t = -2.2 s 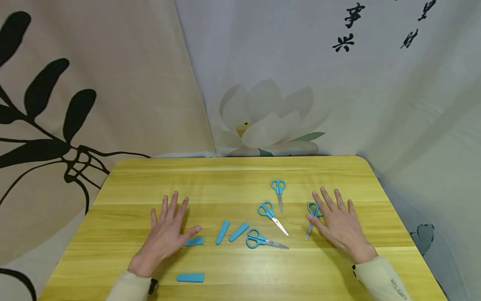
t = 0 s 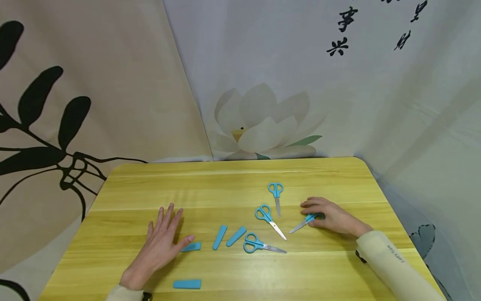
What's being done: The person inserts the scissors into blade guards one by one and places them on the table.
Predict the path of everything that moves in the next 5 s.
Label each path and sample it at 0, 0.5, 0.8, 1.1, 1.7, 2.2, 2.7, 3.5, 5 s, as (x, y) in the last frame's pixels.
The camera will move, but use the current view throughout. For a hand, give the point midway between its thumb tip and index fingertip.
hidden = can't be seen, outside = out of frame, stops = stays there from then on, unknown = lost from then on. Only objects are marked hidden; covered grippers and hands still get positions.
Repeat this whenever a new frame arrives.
blue-handled scissors: (308, 220) (309, 219) (309, 220) (309, 219) (308, 221) (307, 220) (301, 220) (287, 223) (265, 229)
blue blade guard: (191, 247) (191, 247) (191, 247) (191, 247) (189, 246) (189, 243) (194, 237) (212, 233) (231, 230)
right hand: (300, 218) (302, 221) (304, 222) (305, 221) (305, 223) (303, 221) (297, 221) (283, 225) (263, 230)

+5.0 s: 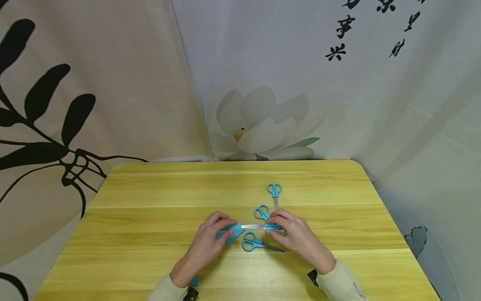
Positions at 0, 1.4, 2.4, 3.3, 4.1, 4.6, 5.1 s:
blue-handled scissors: (265, 227) (257, 226) (256, 227) stops
blue blade guard: (231, 227) (238, 227) (238, 227) (240, 226) stops
left hand: (232, 228) (237, 228) (239, 228) (240, 226) (241, 225) stops
right hand: (262, 228) (253, 228) (251, 228) stops

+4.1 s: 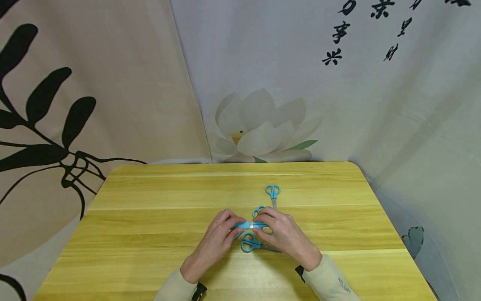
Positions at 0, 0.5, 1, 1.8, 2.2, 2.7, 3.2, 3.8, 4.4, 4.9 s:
blue-handled scissors: (254, 225) (254, 227) (252, 228) (251, 229) (252, 230) (252, 228) (236, 220) (221, 208) (220, 204) (219, 205)
blue blade guard: (240, 226) (241, 227) (241, 228) (241, 229) (240, 231) (238, 229) (221, 220) (209, 207) stops
left hand: (240, 226) (241, 227) (242, 228) (242, 230) (242, 232) (238, 229) (221, 221) (209, 208) (208, 203) (209, 200)
right hand: (249, 228) (249, 229) (247, 230) (246, 231) (247, 232) (247, 228) (260, 221) (268, 222) (270, 222) (272, 219)

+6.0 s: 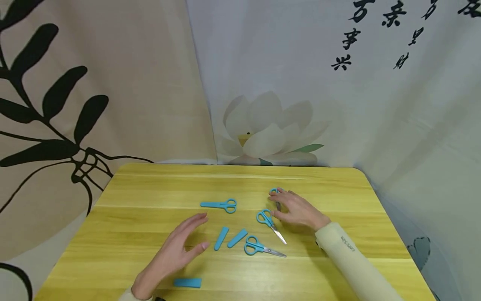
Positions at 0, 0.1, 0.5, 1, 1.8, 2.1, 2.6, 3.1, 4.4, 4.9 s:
blue-handled scissors: (277, 202) (277, 202) (278, 200) (286, 208) (289, 212) (292, 213) (296, 215) (295, 219) (295, 225) (295, 224)
blue blade guard: (188, 283) (188, 283) (188, 283) (188, 283) (188, 283) (188, 283) (188, 283) (188, 283) (205, 254) (219, 240)
left hand: (204, 230) (201, 233) (198, 237) (199, 235) (198, 231) (200, 234) (201, 251) (199, 265) (208, 256) (222, 241)
right hand: (265, 206) (263, 204) (263, 200) (278, 206) (285, 213) (288, 214) (293, 216) (293, 220) (292, 225) (291, 225)

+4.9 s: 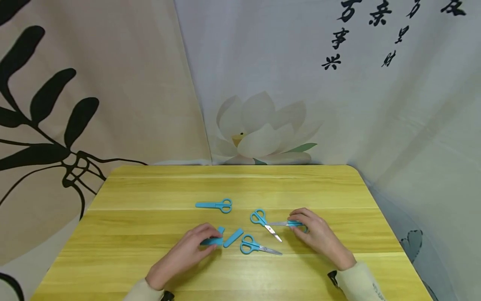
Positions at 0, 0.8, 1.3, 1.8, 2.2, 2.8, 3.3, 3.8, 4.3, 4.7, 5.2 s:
blue-handled scissors: (289, 223) (280, 228) (272, 231) (267, 231) (265, 231) (261, 232) (258, 233) (256, 232) (255, 232) (254, 232) (251, 231)
blue blade guard: (212, 242) (226, 230) (230, 232) (234, 233) stops
left hand: (216, 242) (229, 231) (232, 232) (235, 234) stops
right hand: (285, 224) (276, 229) (269, 232) (264, 233) (261, 233) (257, 233) (254, 233) (252, 233) (251, 233) (249, 233) (246, 233)

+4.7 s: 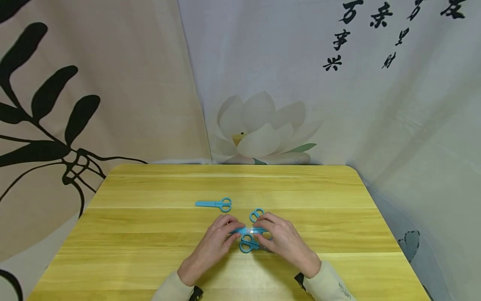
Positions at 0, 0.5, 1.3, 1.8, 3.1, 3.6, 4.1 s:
blue-handled scissors: (254, 231) (252, 230) (251, 231) (250, 231) (209, 217) (212, 220) (219, 223)
blue blade guard: (238, 231) (238, 230) (239, 231) (238, 231) (197, 216) (200, 219) (207, 221)
left hand: (239, 231) (238, 231) (240, 231) (240, 231) (199, 216) (201, 219) (208, 222)
right hand: (249, 232) (247, 232) (245, 231) (244, 232) (260, 219) stops

